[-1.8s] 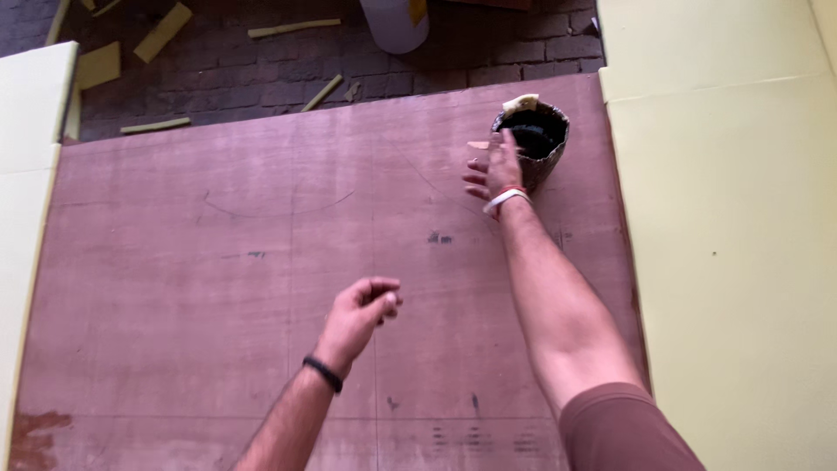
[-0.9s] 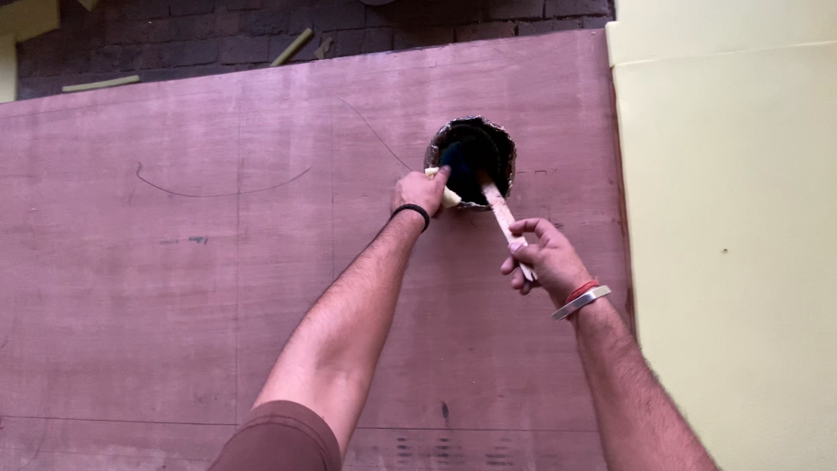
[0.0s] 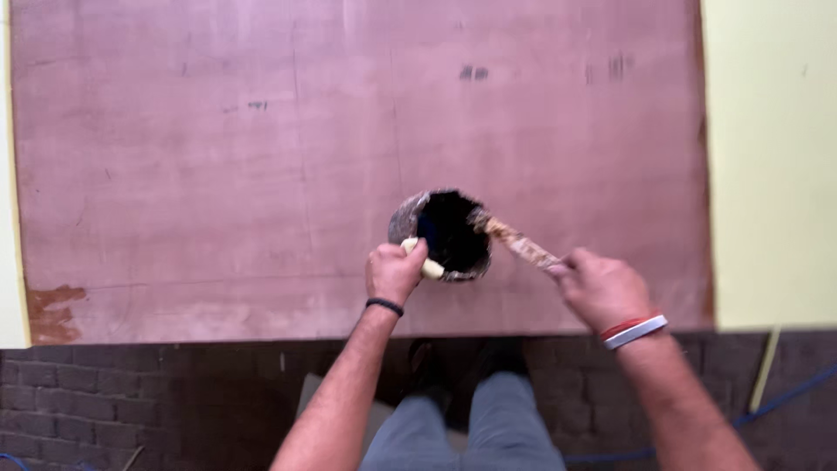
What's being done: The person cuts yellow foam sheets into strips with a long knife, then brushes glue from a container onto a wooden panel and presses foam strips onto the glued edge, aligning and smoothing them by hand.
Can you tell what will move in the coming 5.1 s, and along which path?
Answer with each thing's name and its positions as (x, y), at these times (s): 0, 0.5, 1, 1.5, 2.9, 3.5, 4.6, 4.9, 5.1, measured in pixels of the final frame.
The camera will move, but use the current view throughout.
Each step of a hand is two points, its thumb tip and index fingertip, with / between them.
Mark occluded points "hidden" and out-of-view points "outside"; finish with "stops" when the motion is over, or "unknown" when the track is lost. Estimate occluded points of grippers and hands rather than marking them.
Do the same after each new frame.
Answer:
crusty glue can with foam grip: (442, 235) (422, 314) (433, 324) (497, 334) (533, 351) (519, 346) (508, 342) (464, 334) (409, 340)
wooden glue brush stick: (521, 245) (503, 345) (537, 322) (618, 328) (632, 371) (613, 333) (576, 363) (541, 348) (510, 331)
left hand: (422, 240)/(416, 265) (405, 308)/(404, 326) (406, 317)/(403, 339) (455, 320)/(447, 338) (480, 326)/(464, 345) (472, 327)/(458, 345) (483, 328)/(468, 341) (424, 324)/(422, 341) (374, 330)/(374, 351)
right hand: (551, 269)/(564, 267) (536, 403)/(532, 409) (545, 372)/(545, 369) (617, 374)/(617, 369) (642, 423)/(648, 421) (596, 383)/(592, 377) (618, 407)/(613, 400) (575, 402)/(569, 394) (541, 377)/(540, 372)

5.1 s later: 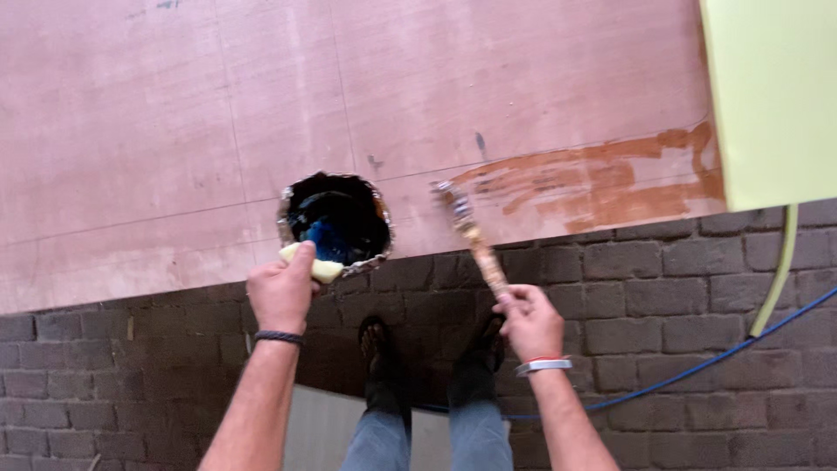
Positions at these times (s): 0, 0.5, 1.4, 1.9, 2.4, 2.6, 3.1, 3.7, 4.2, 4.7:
crusty glue can with foam grip: (335, 226) (291, 232) (315, 241) (324, 231) (331, 233) (372, 228) (453, 243) (462, 245) (396, 240) (253, 245)
wooden glue brush stick: (477, 246) (495, 234) (439, 304) (513, 288) (531, 251) (608, 259) (691, 235) (717, 271) (564, 241) (382, 257)
left hand: (307, 244)/(311, 273) (264, 251)/(268, 279) (288, 252)/(290, 274) (299, 237)/(294, 256) (303, 248)/(301, 278) (340, 244)/(338, 274) (422, 253)/(415, 280) (430, 256)/(423, 285) (361, 256)/(354, 282) (221, 260)/(230, 285)
right hand: (518, 296)/(518, 292) (478, 287)/(480, 285) (466, 352)/(473, 352) (557, 339)/(563, 345) (558, 304)/(561, 304) (596, 318)/(601, 317) (689, 297)/(698, 297) (706, 327)/(720, 325) (595, 294)/(600, 293) (410, 298)/(413, 295)

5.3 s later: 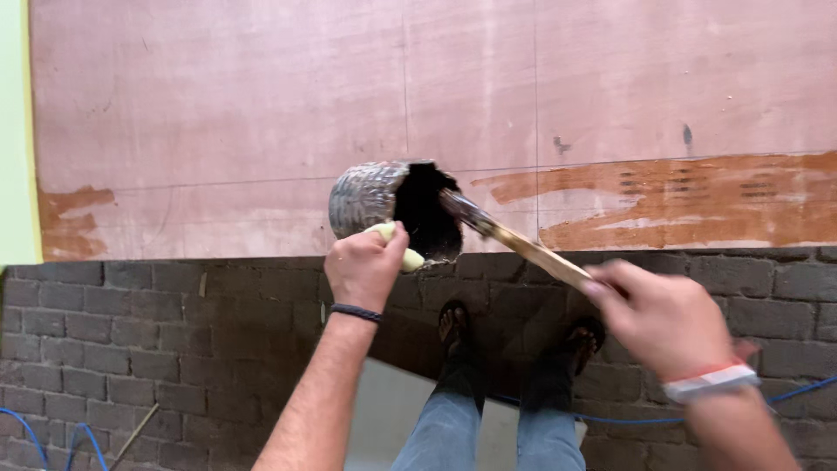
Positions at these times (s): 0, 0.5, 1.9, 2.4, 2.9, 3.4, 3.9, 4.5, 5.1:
crusty glue can with foam grip: (396, 215) (384, 198) (278, 217) (281, 221) (291, 224) (300, 227) (300, 231) (295, 239) (293, 232)
wooden glue brush stick: (519, 243) (509, 257) (360, 256) (438, 305) (440, 299) (544, 299) (528, 271) (417, 283) (394, 262)
left hand: (400, 224)/(391, 248) (369, 204)/(368, 233) (252, 221)/(250, 246) (257, 224)/(256, 249) (274, 227)/(270, 246) (288, 230)/(280, 249) (301, 240)/(295, 253) (295, 251)/(286, 275) (302, 244)/(295, 265)
right hand: (585, 284)/(594, 282) (565, 309)/(560, 302) (391, 302)/(402, 300) (408, 358)/(414, 363) (437, 347)/(436, 349) (496, 341)/(494, 343) (492, 322)/(492, 322) (430, 335)/(430, 335) (423, 293)/(428, 290)

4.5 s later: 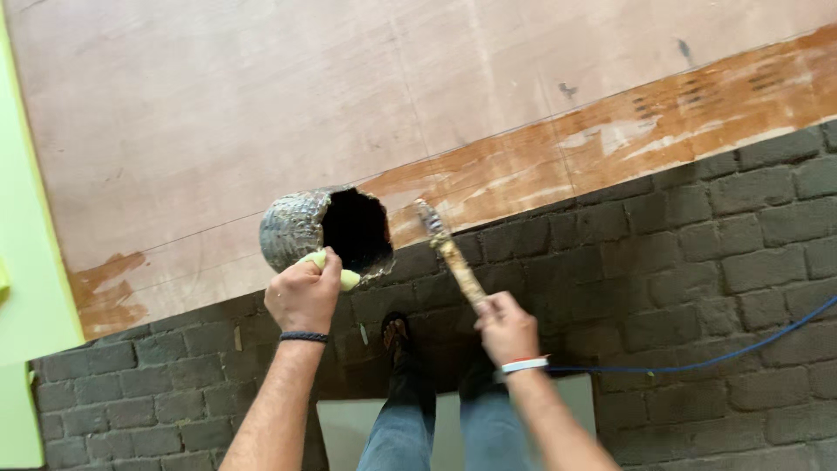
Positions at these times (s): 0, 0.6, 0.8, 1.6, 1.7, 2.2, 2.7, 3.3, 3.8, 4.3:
crusty glue can with foam grip: (328, 235) (324, 228) (346, 222) (480, 197) (493, 199) (474, 198) (326, 236) (165, 281) (107, 319) (94, 321)
wooden glue brush stick: (452, 258) (429, 235) (467, 241) (723, 190) (660, 214) (664, 230) (428, 224) (417, 226) (218, 263) (221, 267)
left hand: (332, 246)/(328, 274) (336, 237)/(334, 262) (341, 228)/(344, 254) (449, 205)/(445, 232) (464, 206)/(457, 232) (443, 209)/(436, 236) (294, 252)/(302, 281) (132, 301)/(150, 326) (79, 341)/(103, 365) (67, 348)/(92, 371)
right hand: (480, 305)/(479, 305) (466, 255)/(468, 254) (526, 279)/(518, 275) (706, 254)/(711, 254) (700, 269)/(706, 268) (694, 284)/(701, 285) (457, 271)/(463, 269) (424, 275)/(434, 272) (263, 286)/(268, 280) (253, 295)/(262, 295)

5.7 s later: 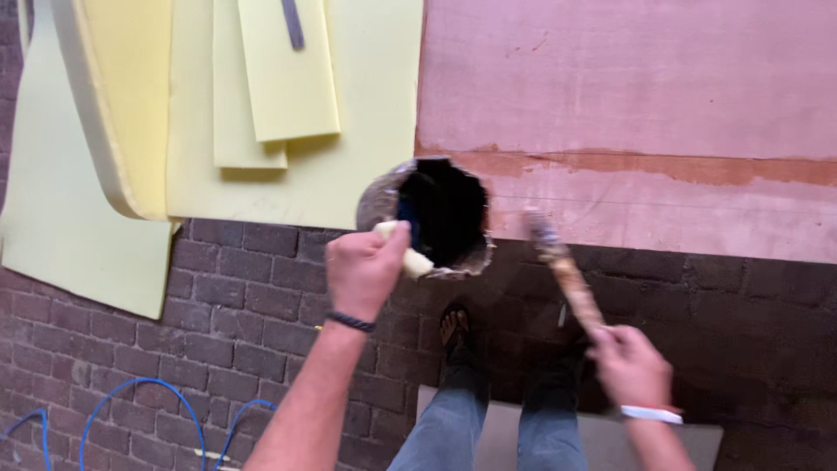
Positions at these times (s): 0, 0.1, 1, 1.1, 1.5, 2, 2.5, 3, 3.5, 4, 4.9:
crusty glue can with foam grip: (426, 217) (455, 211) (450, 201) (435, 206) (359, 211) (365, 213) (420, 214) (500, 230) (596, 247) (672, 251) (583, 242)
wooden glue brush stick: (566, 275) (624, 271) (631, 252) (571, 245) (472, 198) (455, 279) (581, 293) (592, 298) (702, 316) (755, 307) (686, 282)
left hand: (403, 223)/(402, 246) (441, 216)/(432, 239) (416, 214)/(416, 239) (399, 218)/(400, 246) (329, 229)/(338, 257) (329, 231)/(336, 258) (383, 225)/(382, 259) (464, 237)/(454, 270) (562, 252)/(544, 280) (638, 255)/(620, 286) (583, 249)/(557, 268)
right hand: (593, 330)/(596, 330) (654, 335)/(655, 332) (644, 313)/(643, 308) (604, 298)/(607, 292) (502, 252)/(509, 249) (493, 327)/(500, 322) (553, 347)/(556, 347) (615, 362)/(628, 365) (731, 384)/(742, 388) (802, 376)/(807, 372) (767, 339)/(767, 333)

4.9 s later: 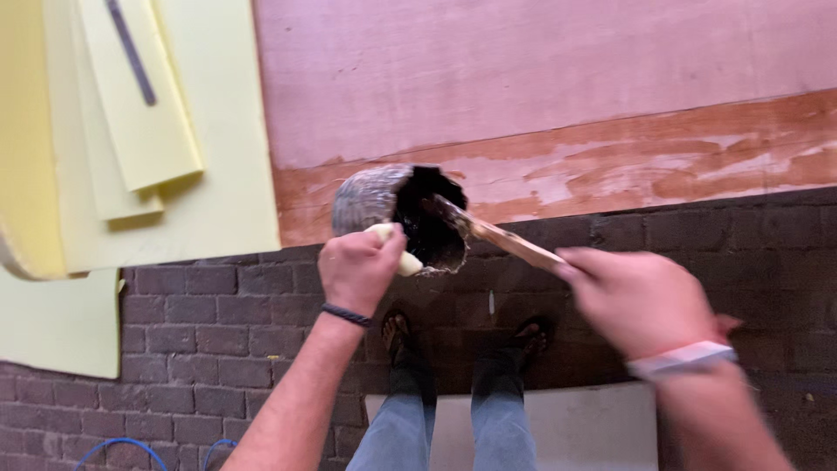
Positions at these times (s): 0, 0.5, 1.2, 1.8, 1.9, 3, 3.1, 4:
crusty glue can with foam grip: (402, 220) (355, 216) (290, 217) (268, 218) (279, 219) (414, 224) (432, 217) (671, 188)
wooden glue brush stick: (501, 238) (499, 255) (445, 226) (461, 266) (398, 267) (539, 242) (624, 213) (709, 284)
left hand: (398, 226)/(389, 248) (330, 225)/(331, 250) (258, 234)/(269, 263) (237, 236)/(248, 265) (244, 237)/(254, 264) (377, 232)/(377, 260) (396, 226)/(395, 256) (637, 188)/(616, 217)
right hand: (566, 274)/(574, 270) (551, 306)/(545, 295) (461, 279)/(461, 268) (464, 319)/(466, 304) (422, 317)/(423, 303) (550, 301)/(552, 287) (595, 278)/(592, 265) (748, 321)/(741, 328)

